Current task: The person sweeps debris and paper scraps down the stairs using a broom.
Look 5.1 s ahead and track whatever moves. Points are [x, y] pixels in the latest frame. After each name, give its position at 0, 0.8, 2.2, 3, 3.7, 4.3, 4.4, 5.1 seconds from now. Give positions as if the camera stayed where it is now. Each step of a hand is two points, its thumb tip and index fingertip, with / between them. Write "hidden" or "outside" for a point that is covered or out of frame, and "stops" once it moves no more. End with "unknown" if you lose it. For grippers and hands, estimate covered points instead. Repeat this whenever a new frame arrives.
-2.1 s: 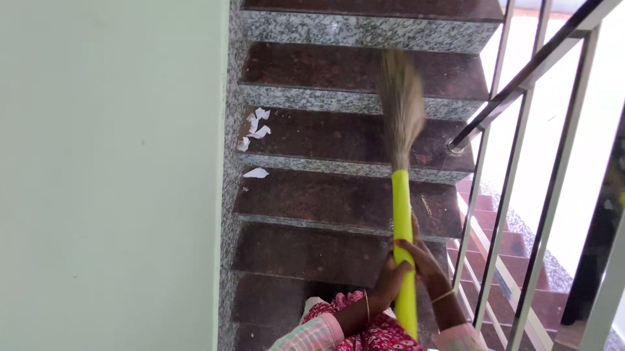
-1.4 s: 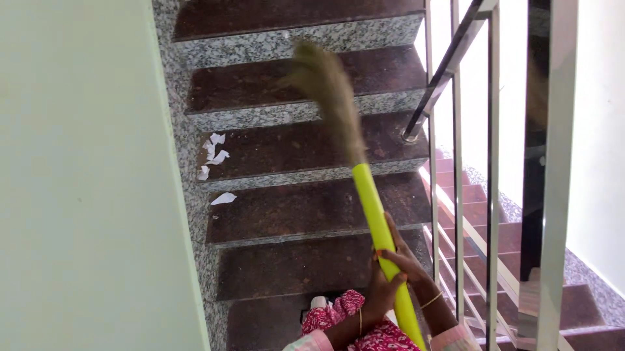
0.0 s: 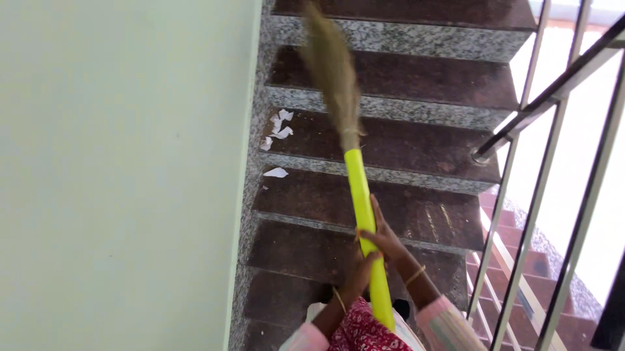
grass broom with yellow handle: [354, 166] [349, 202] [468, 224] [432, 247] [419, 261] [425, 289] [443, 290] [378, 296]
left hand: [378, 251]/[370, 235] [403, 259]/[400, 249] [477, 325]/[461, 299] [389, 305]/[390, 302] [381, 323]/[384, 321] outside outside outside
right hand: [359, 232]/[374, 194] [380, 253]/[373, 225] [464, 295]/[480, 259] [393, 285]/[418, 274] [382, 304]/[413, 286] outside/[430, 330] [412, 350]/[441, 324] outside/[392, 329]

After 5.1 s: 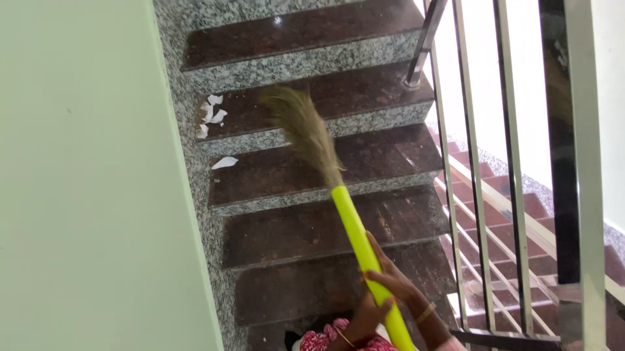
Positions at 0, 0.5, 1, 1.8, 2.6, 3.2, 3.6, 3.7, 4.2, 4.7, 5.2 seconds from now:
grass broom with yellow handle: [348, 210] [337, 198] [309, 210] [279, 212] [270, 206] [275, 215] [257, 192] [248, 194] [287, 218] [324, 202] [267, 180]
left hand: [388, 295]/[384, 276] [337, 263]/[343, 259] [366, 289]/[355, 268] [320, 268]/[321, 258] [296, 257]/[300, 250] [337, 299]/[341, 279] [289, 242]/[292, 235] [276, 238]/[281, 234] [357, 265]/[357, 258] [389, 266]/[386, 253] [298, 209]/[303, 206]
right hand: [365, 275]/[369, 233] [327, 247]/[348, 216] [332, 275]/[333, 231] [293, 261]/[295, 223] [276, 247]/[282, 214] [303, 284]/[300, 237] [267, 233]/[275, 202] [260, 232]/[270, 200] [325, 268]/[311, 227] [363, 267]/[350, 220] [276, 209]/[276, 191]

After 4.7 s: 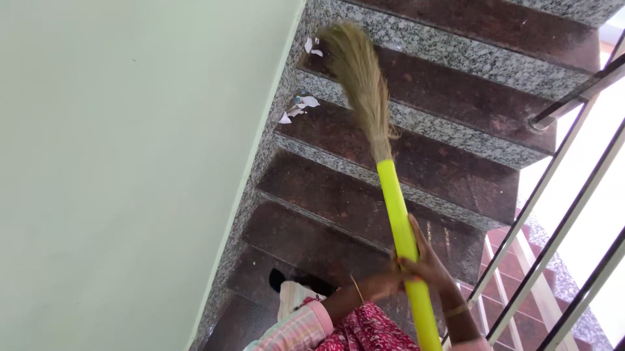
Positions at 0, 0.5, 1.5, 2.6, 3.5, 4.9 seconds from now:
grass broom with yellow handle: [392, 185] [351, 136] [371, 133] [382, 153] [389, 184] [402, 172]
left hand: [415, 276]/[417, 264] [360, 177]/[365, 177] [387, 185]/[390, 187] [405, 219]/[420, 229] [439, 287]/[449, 289] [438, 264]/[445, 268]
right hand: [399, 261]/[410, 215] [347, 165]/[352, 150] [374, 171]/[374, 151] [392, 198]/[391, 169] [423, 262]/[418, 218] [425, 242]/[425, 206]

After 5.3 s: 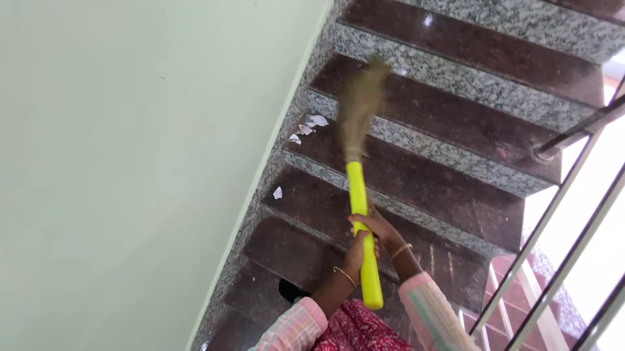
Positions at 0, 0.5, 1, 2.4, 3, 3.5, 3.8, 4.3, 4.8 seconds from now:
grass broom with yellow handle: [356, 180] [415, 221] [413, 203] [432, 208] [355, 203] [465, 231] [437, 233] [441, 235] [468, 245]
left hand: [368, 231]/[375, 239] [444, 339]/[449, 331] [393, 258]/[399, 262] [432, 303]/[435, 305] [380, 282]/[380, 282] [433, 309]/[433, 310] [411, 298]/[415, 302] [451, 336]/[451, 330] [441, 306]/[444, 310]
right hand: [352, 220]/[360, 197] [421, 302]/[436, 261] [390, 235]/[404, 220] [422, 272]/[436, 245] [361, 256]/[374, 227] [433, 273]/[458, 257] [407, 271]/[435, 258] [436, 298]/[453, 265] [442, 278]/[466, 268]

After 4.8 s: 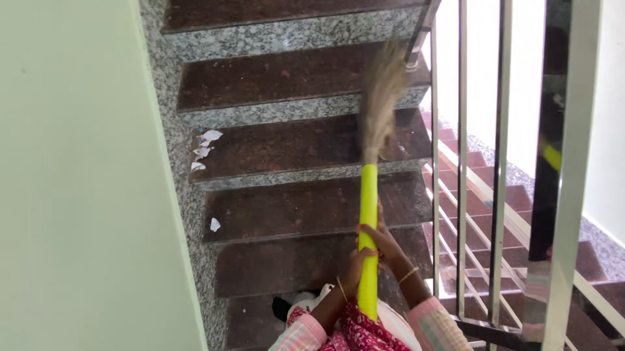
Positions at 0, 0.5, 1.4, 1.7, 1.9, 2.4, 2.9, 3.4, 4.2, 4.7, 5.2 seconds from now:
grass broom with yellow handle: [369, 183] [282, 200] [230, 182] [292, 204] [321, 191] [262, 212] [330, 182] [290, 188] [362, 186] [310, 196] [324, 198]
left hand: [372, 249]/[377, 249] [340, 257]/[344, 254] [288, 222]/[296, 218] [368, 262]/[379, 258] [378, 254]/[388, 253] [312, 258]/[320, 257] [372, 262]/[374, 252] [313, 242]/[317, 238] [402, 263]/[397, 248] [327, 256]/[336, 256] [373, 264]/[377, 260]
right hand: [361, 225]/[379, 201] [312, 244]/[308, 207] [261, 218]/[259, 190] [343, 252]/[332, 222] [354, 245]/[348, 210] [287, 256]/[285, 221] [347, 247]/[350, 212] [292, 234]/[296, 208] [382, 247]/[379, 215] [314, 247]/[320, 218] [352, 252]/[349, 215]

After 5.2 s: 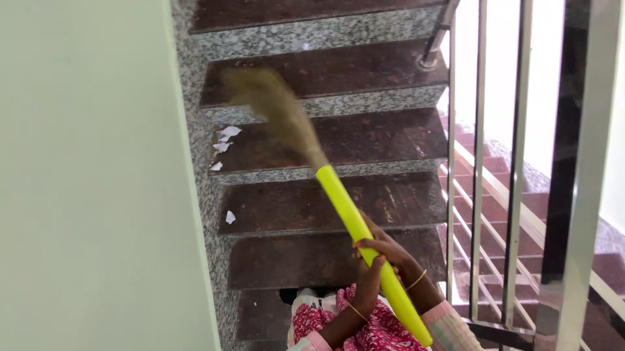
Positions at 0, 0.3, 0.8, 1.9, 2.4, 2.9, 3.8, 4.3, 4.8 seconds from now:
grass broom with yellow handle: [335, 190] [409, 176] [330, 191] [238, 168] [274, 204] [254, 186] [303, 196] [233, 212] [349, 174]
left hand: [381, 257]/[386, 254] [403, 239]/[407, 239] [331, 253]/[342, 257] [251, 217]/[262, 217] [325, 275]/[337, 259] [275, 237]/[283, 237] [308, 255]/[323, 258] [268, 267]/[281, 265] [379, 256]/[383, 246]
right hand: [360, 243]/[359, 208] [397, 220]/[404, 199] [321, 239]/[334, 211] [238, 208]/[250, 184] [306, 254]/[305, 231] [255, 231]/[264, 210] [295, 241]/[305, 220] [253, 259]/[260, 226] [359, 237]/[366, 201]

